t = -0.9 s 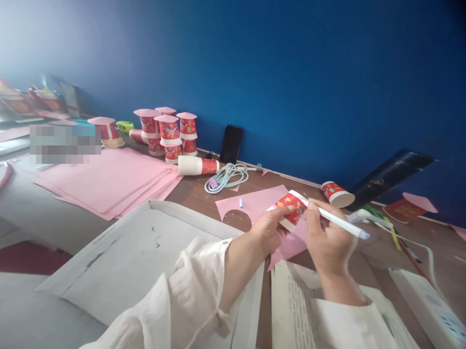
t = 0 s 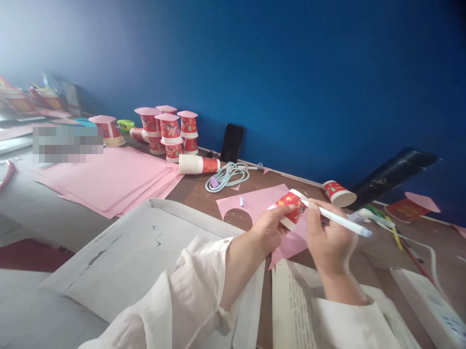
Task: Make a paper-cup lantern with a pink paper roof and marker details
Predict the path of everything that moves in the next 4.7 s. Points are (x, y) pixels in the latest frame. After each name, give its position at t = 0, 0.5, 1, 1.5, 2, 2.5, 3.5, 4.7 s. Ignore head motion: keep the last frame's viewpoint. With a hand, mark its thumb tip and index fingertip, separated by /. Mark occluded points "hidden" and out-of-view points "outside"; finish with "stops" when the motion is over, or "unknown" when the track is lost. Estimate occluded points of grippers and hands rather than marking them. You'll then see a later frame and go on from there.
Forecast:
white marker pen: (337, 218) (336, 219) (336, 219) (331, 218) (331, 217) (337, 220) (324, 218) (326, 218)
right hand: (312, 206)/(310, 201) (311, 205)/(309, 200) (311, 205)/(309, 201) (307, 206)/(305, 204) (305, 207)/(305, 204) (311, 206)/(309, 202) (302, 206)/(300, 202) (305, 207)/(302, 203)

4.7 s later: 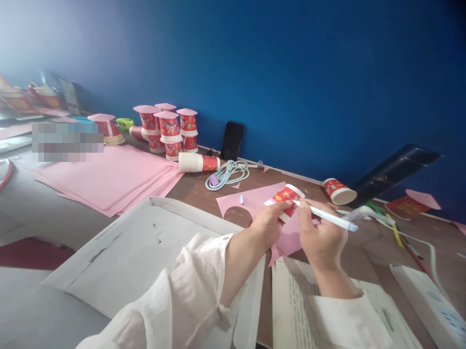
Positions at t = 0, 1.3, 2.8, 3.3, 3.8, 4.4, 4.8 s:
right hand: (305, 204)/(302, 201) (309, 204)/(306, 199) (310, 204)/(310, 198) (312, 203)/(312, 197) (311, 203)/(310, 198) (309, 204)/(307, 200) (308, 204)/(305, 200)

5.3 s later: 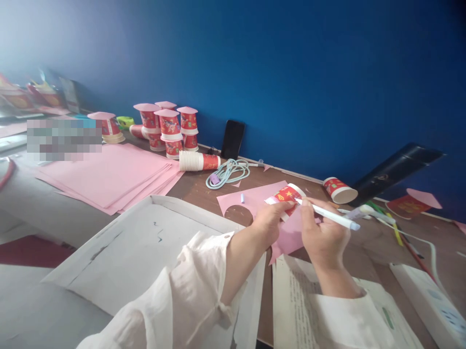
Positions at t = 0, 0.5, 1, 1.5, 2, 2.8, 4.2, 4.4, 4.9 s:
red patterned paper cup: (287, 198) (287, 197) (288, 198) (287, 196) (293, 198) (324, 199) (299, 185) stops
white marker pen: (329, 214) (326, 214) (335, 217) (319, 212) (327, 218) (355, 216) (345, 215) (352, 214) (331, 212)
left hand: (297, 201)/(291, 199) (294, 201)/(291, 199) (293, 197)/(292, 194) (292, 196)/(292, 189) (292, 195)/(295, 191) (312, 210)/(315, 209) (305, 202)/(302, 199) (304, 202)/(300, 201) (306, 204)/(304, 201)
right hand: (306, 203)/(304, 200) (304, 203)/(302, 200) (320, 202)/(320, 192) (309, 201)/(315, 192) (312, 197)/(306, 191) (341, 199)/(322, 194) (330, 198)/(329, 194) (334, 202)/(326, 193) (307, 206)/(304, 199)

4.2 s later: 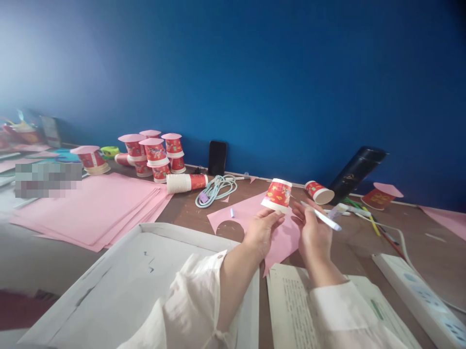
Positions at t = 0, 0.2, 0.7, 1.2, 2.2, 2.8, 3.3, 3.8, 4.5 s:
white marker pen: (323, 216) (326, 215) (307, 216) (305, 215) (304, 213) (311, 215) (307, 212) (305, 215) (302, 210)
right hand: (307, 203)/(307, 198) (309, 207)/(303, 199) (287, 213)/(284, 207) (286, 212)/(284, 206) (285, 212)/(282, 207) (290, 211)/(288, 207) (289, 211)/(287, 208) (285, 212)/(283, 207) (284, 209)/(282, 206)

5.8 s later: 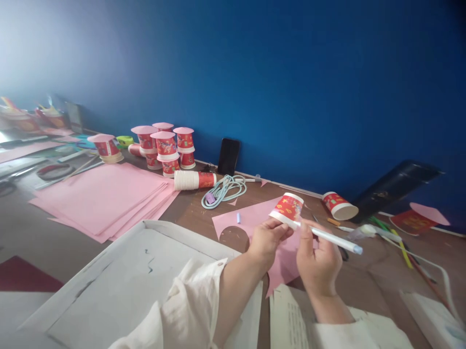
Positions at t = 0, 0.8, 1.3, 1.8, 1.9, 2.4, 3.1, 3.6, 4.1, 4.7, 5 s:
red patterned paper cup: (288, 208) (286, 208) (286, 209) (286, 209) (287, 209) (288, 207) (288, 210) (291, 210) (292, 212) (307, 219) (309, 220)
left hand: (294, 223)/(293, 220) (293, 222)/(291, 221) (292, 223)/(291, 220) (294, 224)/(291, 221) (294, 224)/(291, 221) (286, 219)/(285, 221) (285, 221)/(286, 222) (285, 219)/(285, 223) (285, 220)/(288, 223) (290, 225)/(293, 229) (305, 235)/(305, 237)
right hand: (304, 228)/(302, 221) (299, 227)/(298, 222) (299, 228)/(297, 222) (300, 228)/(298, 223) (300, 228)/(298, 223) (308, 230)/(305, 223) (299, 228)/(296, 223) (305, 229)/(303, 223) (303, 230)/(300, 223) (322, 220)/(313, 214) (314, 218)/(310, 219)

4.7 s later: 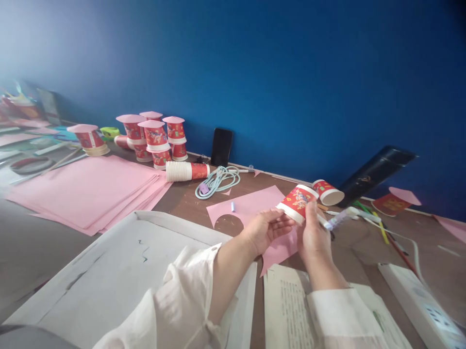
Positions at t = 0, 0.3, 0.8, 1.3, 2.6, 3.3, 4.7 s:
red patterned paper cup: (298, 203) (300, 204) (282, 194) stops
white marker pen: (322, 219) (323, 220) (308, 225) (309, 221) (309, 217) (305, 215) (309, 216)
left hand: (282, 209)/(285, 213) (296, 217)/(296, 219) (284, 207)/(286, 209) (284, 208)/(286, 208) (283, 208)/(285, 209) (281, 207)/(283, 209) (274, 203)/(278, 205)
right hand: (312, 202)/(303, 199) (304, 202)/(301, 203) (292, 212)/(288, 205) (290, 212)/(289, 209) (290, 212)/(290, 207) (288, 212)/(287, 206) (292, 212)/(290, 207)

